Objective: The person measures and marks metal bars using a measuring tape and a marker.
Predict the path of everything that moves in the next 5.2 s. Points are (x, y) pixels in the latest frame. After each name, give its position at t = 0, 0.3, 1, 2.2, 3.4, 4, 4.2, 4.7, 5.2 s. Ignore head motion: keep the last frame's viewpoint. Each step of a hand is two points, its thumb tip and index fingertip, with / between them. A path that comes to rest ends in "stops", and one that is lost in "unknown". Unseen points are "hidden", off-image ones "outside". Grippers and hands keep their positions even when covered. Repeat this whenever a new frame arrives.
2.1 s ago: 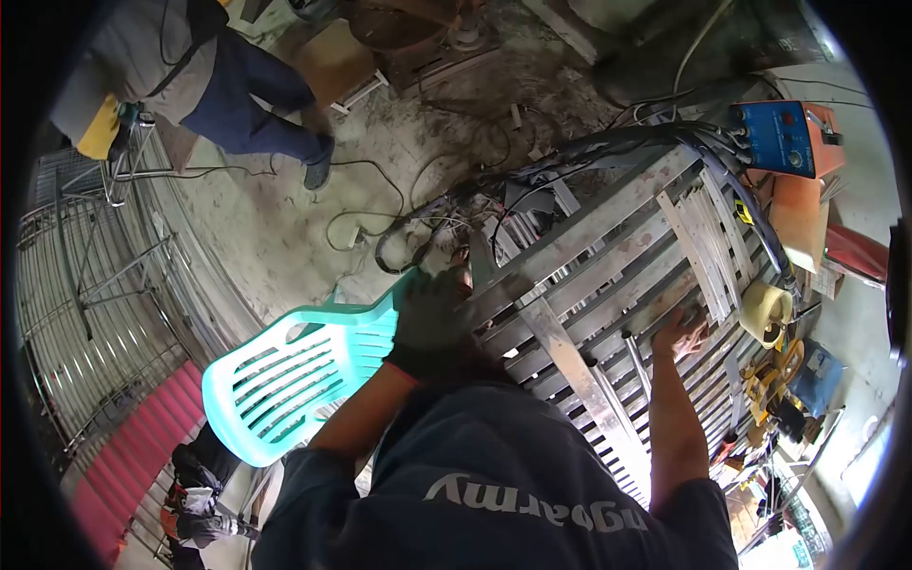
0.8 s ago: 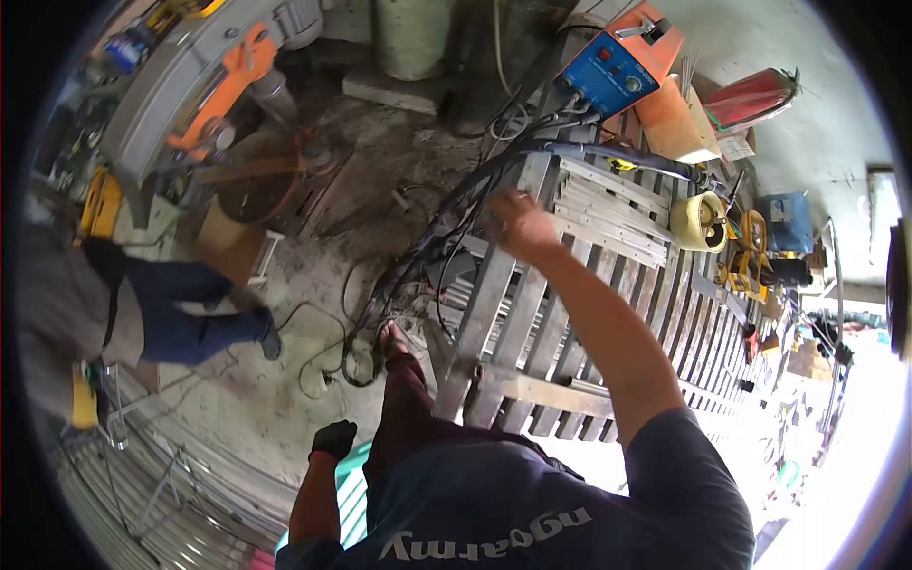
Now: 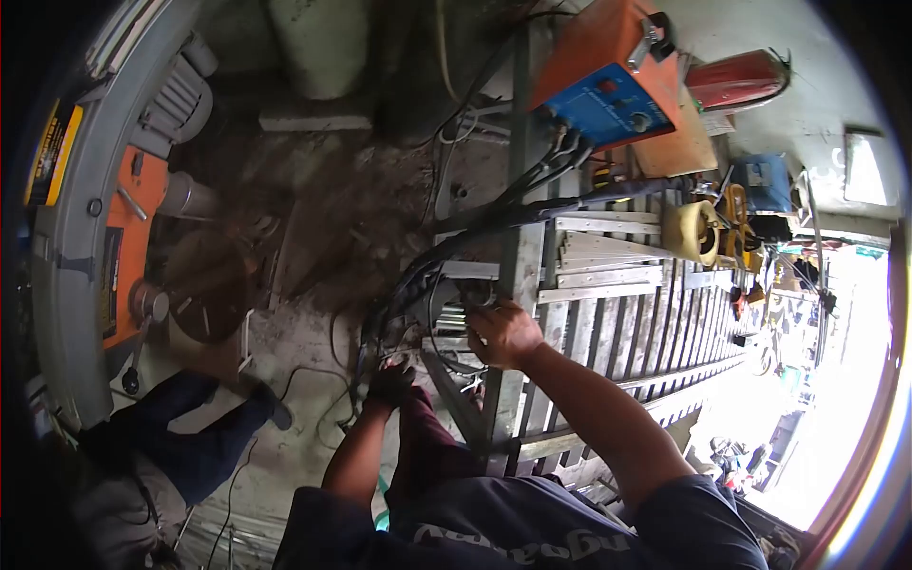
white power strip: (360, 238) (360, 238) (360, 238) (360, 238) (359, 255) (362, 325) (362, 346) (345, 365) (352, 379)
black power cord with plug: hidden hidden (405, 176) (407, 159) (388, 222) (392, 314) (375, 391) (345, 485) (360, 440)
left hand: (407, 379)/(407, 372) (414, 343)/(411, 334) (376, 295)/(373, 290) (417, 185)/(416, 186) (377, 263)/(375, 263) (385, 339)/(383, 318) (392, 362)/(382, 349) (378, 383)/(367, 365) (385, 398)/(376, 381)

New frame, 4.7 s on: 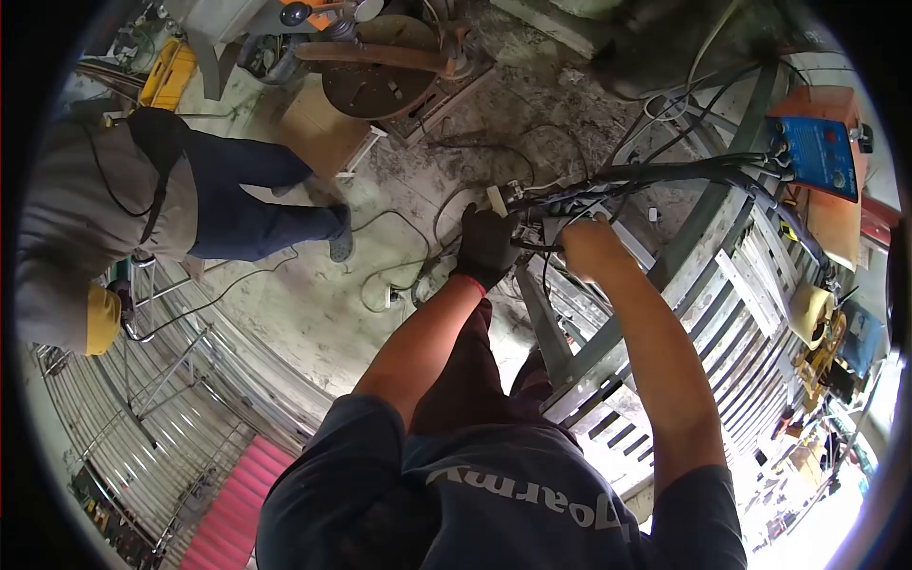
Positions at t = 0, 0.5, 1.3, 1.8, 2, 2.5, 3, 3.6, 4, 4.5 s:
white power strip: (496, 201) (492, 218) (503, 220) (477, 214) (469, 219) (475, 217) (487, 209) (508, 144) (522, 125) (525, 135)
black power cord with plug: (539, 248) (554, 222) (533, 223) (520, 209) (546, 187) (557, 173) (566, 160) (610, 77) (590, 93) (605, 87)
left hand: (515, 241)/(518, 215) (512, 259)/(516, 236) (498, 219)/(504, 200) (481, 188)/(489, 198) (471, 189)/(485, 196) (473, 185)/(492, 196) (494, 189)/(503, 190) (521, 156)/(520, 154) (534, 141)/(531, 139) (495, 210)/(477, 205)
right hand: (572, 257)/(571, 252) (516, 269)/(517, 230) (505, 256)/(511, 240) (493, 260)/(502, 254) (510, 247)/(505, 231) (509, 235)/(512, 232) (513, 231)/(513, 223) (678, 202)/(681, 185) (685, 208)/(687, 192) (686, 201)/(688, 193)

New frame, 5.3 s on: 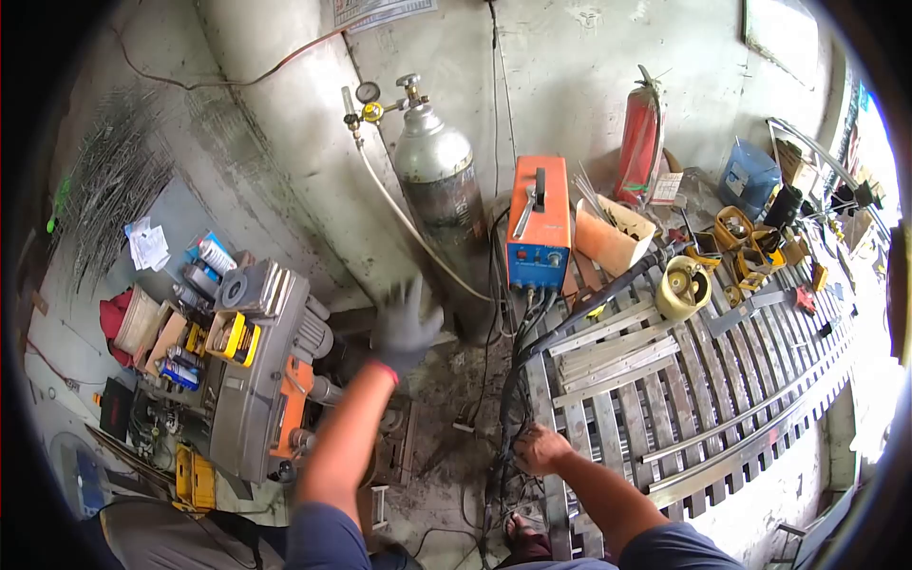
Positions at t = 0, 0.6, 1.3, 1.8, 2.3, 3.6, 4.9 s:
left hand: (438, 315)/(415, 279) (421, 78)/(416, 73) (521, 157)/(524, 129) (528, 245)/(550, 229) (492, 327)/(478, 300) (772, 491)/(781, 467) (827, 399)/(831, 377)
right hand: (518, 461)/(520, 450) (518, 452)/(521, 445) (517, 453)/(520, 445) (520, 453)/(520, 446) (520, 456)/(522, 449) (789, 565)/(796, 557) unknown

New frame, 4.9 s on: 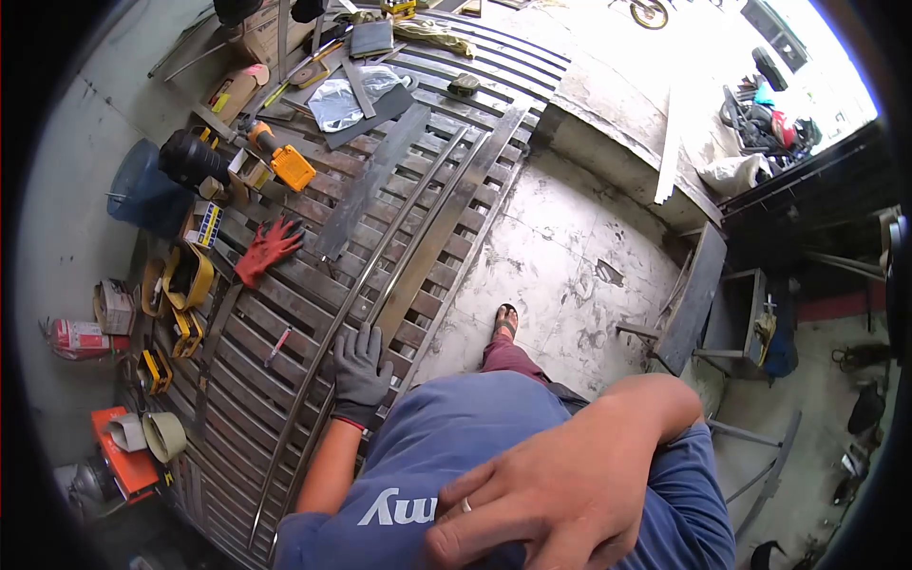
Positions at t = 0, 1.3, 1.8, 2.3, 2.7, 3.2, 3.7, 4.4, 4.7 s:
welding torch with black hose: (146, 417) (146, 417) (146, 417) (129, 394) (96, 513) hidden hidden (732, 561) (805, 513)
left hand: (389, 364)/(373, 328) (275, 543)/(267, 543) (148, 433)/(130, 431) (136, 390)/(137, 390) (101, 517)/(99, 517) unknown
right hand: outside (378, 401)/(357, 403) (458, 455)/(453, 429) (501, 521)/(517, 504) (484, 477)/(500, 460) (487, 431)/(478, 418) outside (706, 520)/(688, 530) (796, 469)/(777, 485)

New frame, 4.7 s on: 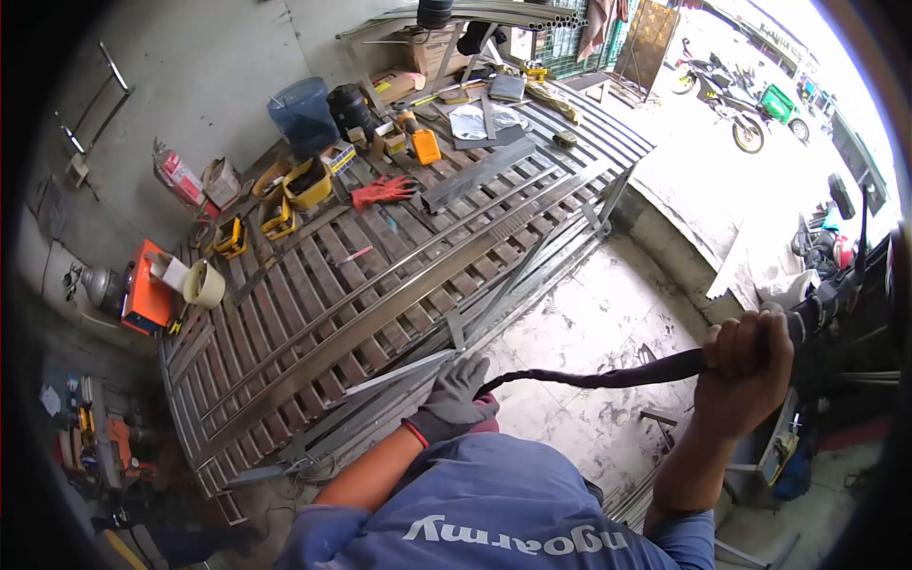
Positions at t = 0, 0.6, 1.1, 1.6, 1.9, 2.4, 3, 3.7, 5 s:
welding torch with black hose: (805, 316) (713, 129) (634, 123) (593, 147) (593, 152) (585, 138) stops
long round steel tube: (403, 284) (403, 284) (403, 284) (403, 284) (403, 284) (403, 284) (403, 284) (371, 301) (418, 300)
left hand: (494, 406)/(481, 360) (455, 280)/(447, 246) (459, 275)/(447, 246) (519, 291)/(487, 273) (539, 299)/(510, 287) (536, 301)/(508, 293) (437, 273)/(410, 261) (406, 259)/(387, 250) (386, 316)/(374, 301)
right hand: (782, 315)/(763, 326) (684, 146)/(692, 139) (629, 124)/(631, 125) (596, 143)/(600, 147) (595, 146)/(602, 151) (588, 146)/(586, 128) (521, 198)/(506, 180) (529, 181)/(538, 171) (558, 190)/(550, 184)

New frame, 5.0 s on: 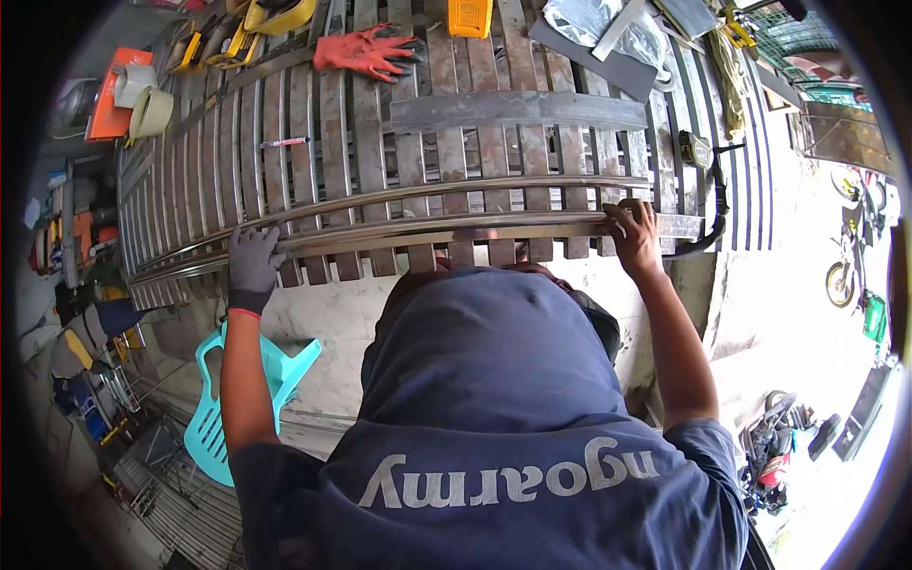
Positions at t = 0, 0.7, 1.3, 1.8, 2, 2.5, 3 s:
long round steel tube: (335, 235) (301, 243) (273, 247) (272, 247) (306, 239) (352, 235) (388, 235)
left hand: (280, 257)/(275, 230) (363, 255)/(338, 204) (362, 234)/(354, 199) (355, 232)/(354, 195) (394, 249)/(399, 208) (463, 243)/(458, 202) (520, 245)/(517, 200)
right hand: (609, 226)/(608, 208) (569, 235)/(570, 217) (567, 236)/(565, 220) (565, 229)/(565, 218) (568, 231)/(566, 220) (571, 234)/(570, 223) (573, 237)/(565, 220)

